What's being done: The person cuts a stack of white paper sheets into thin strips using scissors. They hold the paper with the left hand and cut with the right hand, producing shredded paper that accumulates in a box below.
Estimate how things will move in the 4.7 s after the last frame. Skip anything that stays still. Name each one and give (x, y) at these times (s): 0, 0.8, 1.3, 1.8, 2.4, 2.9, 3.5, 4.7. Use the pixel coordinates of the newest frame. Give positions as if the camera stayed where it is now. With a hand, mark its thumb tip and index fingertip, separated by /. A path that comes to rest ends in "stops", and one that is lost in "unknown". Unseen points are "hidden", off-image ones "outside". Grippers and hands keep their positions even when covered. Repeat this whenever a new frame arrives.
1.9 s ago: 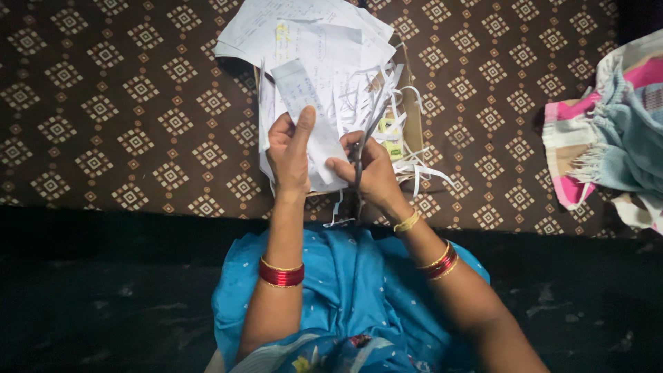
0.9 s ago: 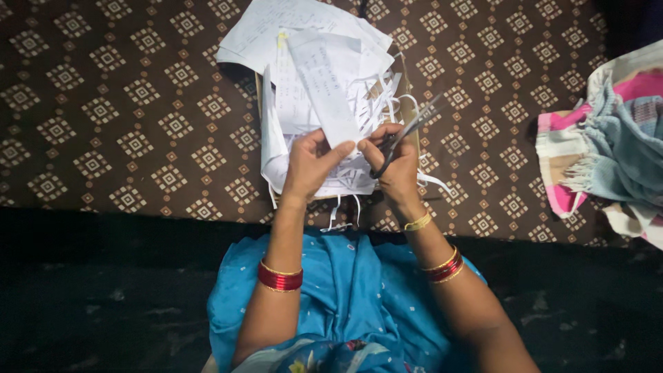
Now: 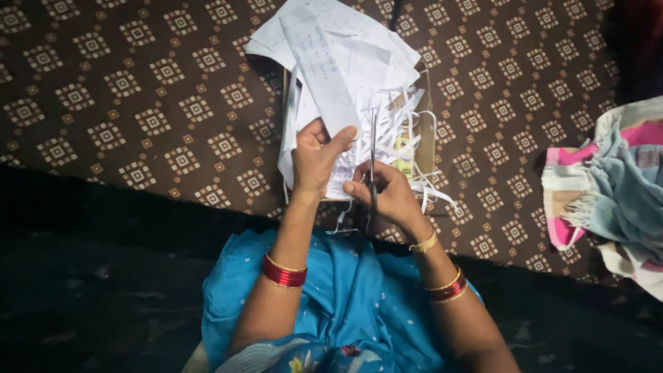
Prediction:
long folded piece of written white paper: (320, 73) (329, 75) (335, 77) (336, 77) (345, 82) (344, 85) (354, 91) (348, 105)
left hand: (352, 130)/(348, 122) (356, 134)/(353, 126) (359, 137)/(354, 128) (359, 139)/(355, 128) (362, 145)/(360, 135) (360, 146)/(359, 136) (364, 152)/(364, 144) (351, 132)/(351, 138)

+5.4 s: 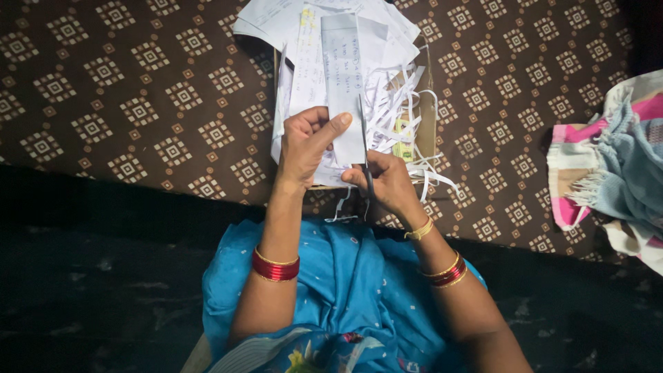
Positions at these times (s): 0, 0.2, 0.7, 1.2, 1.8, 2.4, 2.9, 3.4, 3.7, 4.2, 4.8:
black-handled scissors: (366, 151) (366, 151) (368, 151) (372, 147) (376, 143) (379, 142) (381, 139) (387, 135) (389, 135) (387, 135) (377, 140)
long folded piece of written white paper: (344, 89) (344, 89) (352, 94) (358, 98) (364, 103) (367, 107) (371, 110) (377, 114) (379, 115) (375, 117) (363, 138)
left hand: (346, 119)/(346, 124) (348, 119)/(347, 125) (352, 124)/(350, 129) (355, 129)/(354, 133) (360, 134)/(360, 138) (362, 137)/(360, 141) (364, 142)/(365, 141) (366, 146)/(368, 145) (367, 147)/(368, 148) (368, 147)/(368, 148) (363, 136)/(364, 131)
right hand: (344, 177)/(349, 169) (344, 176)/(349, 169) (348, 175)/(351, 166) (350, 175)/(350, 158) (359, 174)/(353, 163) (356, 174)/(353, 159) (361, 172)/(356, 158) (367, 167)/(361, 147) (370, 164)/(359, 147) (367, 164)/(359, 147) (356, 171)/(355, 153)

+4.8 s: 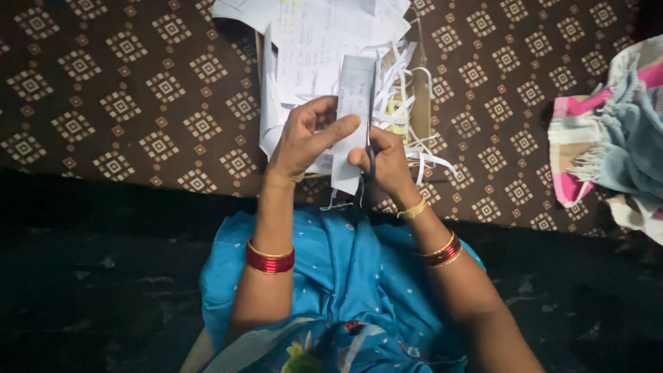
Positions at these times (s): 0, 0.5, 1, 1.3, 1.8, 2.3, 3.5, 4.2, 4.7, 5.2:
black-handled scissors: (370, 124) (359, 134) (359, 133) (361, 129) (359, 128) (362, 126) (360, 126) (397, 104) (388, 107) (388, 106)
long folded piece of written white paper: (353, 123) (340, 133) (340, 136) (342, 139) (342, 138) (341, 142) (319, 121) (344, 74) (329, 55) (349, 48)
left hand: (353, 122)/(355, 116) (350, 112)/(347, 119) (351, 115)/(350, 114) (353, 117)/(352, 119) (352, 115)/(351, 119) (353, 119)/(352, 121) (316, 90)/(313, 96) (354, 132)/(356, 122) (349, 117)/(349, 114) (350, 108)/(347, 113)
right hand: (349, 158)/(348, 139) (335, 166)/(338, 147) (337, 161)/(339, 149) (340, 161)/(341, 147) (338, 157)/(339, 147) (342, 158)/(343, 147) (339, 152)/(341, 149) (365, 117)/(364, 118) (359, 124)/(355, 132) (356, 127)/(355, 130)

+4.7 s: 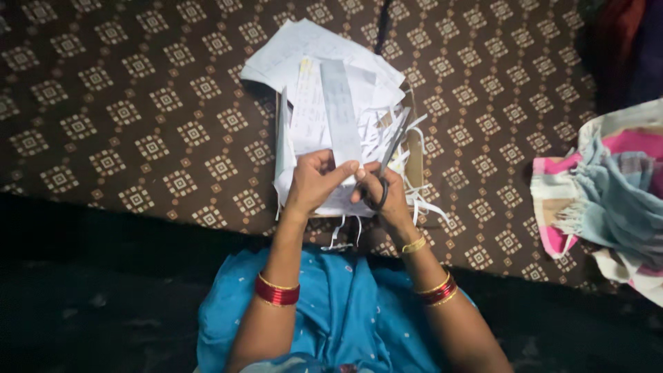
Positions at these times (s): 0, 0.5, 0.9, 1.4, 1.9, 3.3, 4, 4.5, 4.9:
black-handled scissors: (386, 161) (387, 159) (355, 177) stops
long folded piece of written white paper: (341, 116) (357, 112) (315, 85) (322, 82) (333, 84) (338, 97) (339, 98) (351, 104) (343, 112)
left hand: (354, 165)/(353, 164) (355, 158)/(352, 163) (340, 141)/(337, 134) (341, 139)/(339, 129) (347, 146)/(346, 133) (344, 153)/(342, 147) (346, 156)/(345, 149) (350, 163)/(349, 156) (339, 141)/(343, 139)
right hand: (361, 172)/(358, 179) (359, 174)/(357, 177) (335, 194)/(339, 192) (337, 198)/(342, 196) stops

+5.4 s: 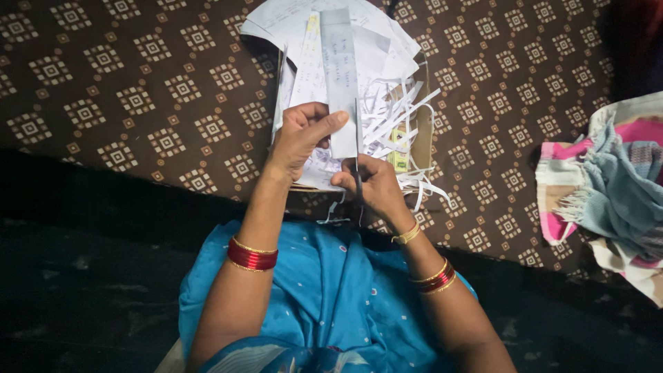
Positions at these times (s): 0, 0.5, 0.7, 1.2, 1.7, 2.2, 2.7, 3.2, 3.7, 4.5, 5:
long folded piece of written white paper: (340, 84) (342, 86) (343, 86) (351, 93) (348, 94) (355, 102) (343, 106) (346, 116) (349, 118) (354, 125) (359, 130)
left hand: (343, 117)/(339, 123) (344, 120)/(338, 127) (344, 120)/(338, 129) (347, 127)/(345, 130) (346, 128)/(345, 132) (351, 134)/(350, 138) (344, 119)/(344, 120) (346, 124)/(345, 128) (349, 126)/(349, 129) (354, 134)/(355, 136) (358, 139)/(358, 141)

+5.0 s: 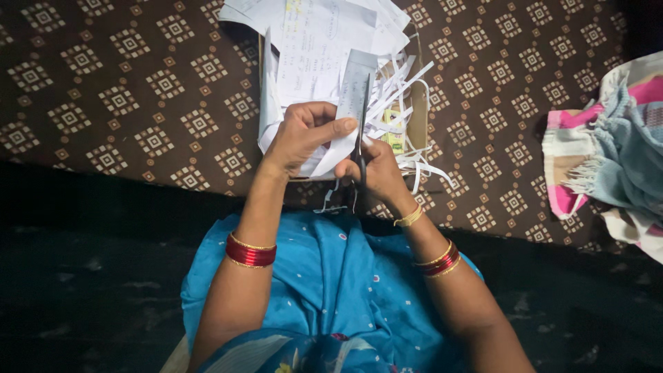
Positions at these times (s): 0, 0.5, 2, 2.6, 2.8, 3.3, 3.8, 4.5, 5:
black-handled scissors: (360, 135) (357, 135) (360, 137) (360, 133) (360, 132) (402, 127) (383, 128) (395, 121) (406, 129)
long folded piece of written white paper: (349, 114) (345, 116) (334, 145) (333, 148) (332, 148) (325, 120) (329, 117) (338, 68) (359, 65)
left hand: (349, 123)/(350, 125) (346, 123)/(348, 123) (347, 117)/(349, 117) (346, 120)/(346, 121) (346, 119)/(347, 119) (321, 91)/(322, 89) (319, 92)/(315, 87) (351, 121)/(352, 126) (349, 127)/(346, 127)
right hand: (336, 168)/(337, 156) (334, 163)/(335, 160) (335, 167)/(338, 158) (336, 167)/(337, 158) (336, 166)/(337, 158) (371, 126)/(374, 126) (343, 151)/(353, 134) (353, 132)/(367, 119) (366, 123)/(379, 114)

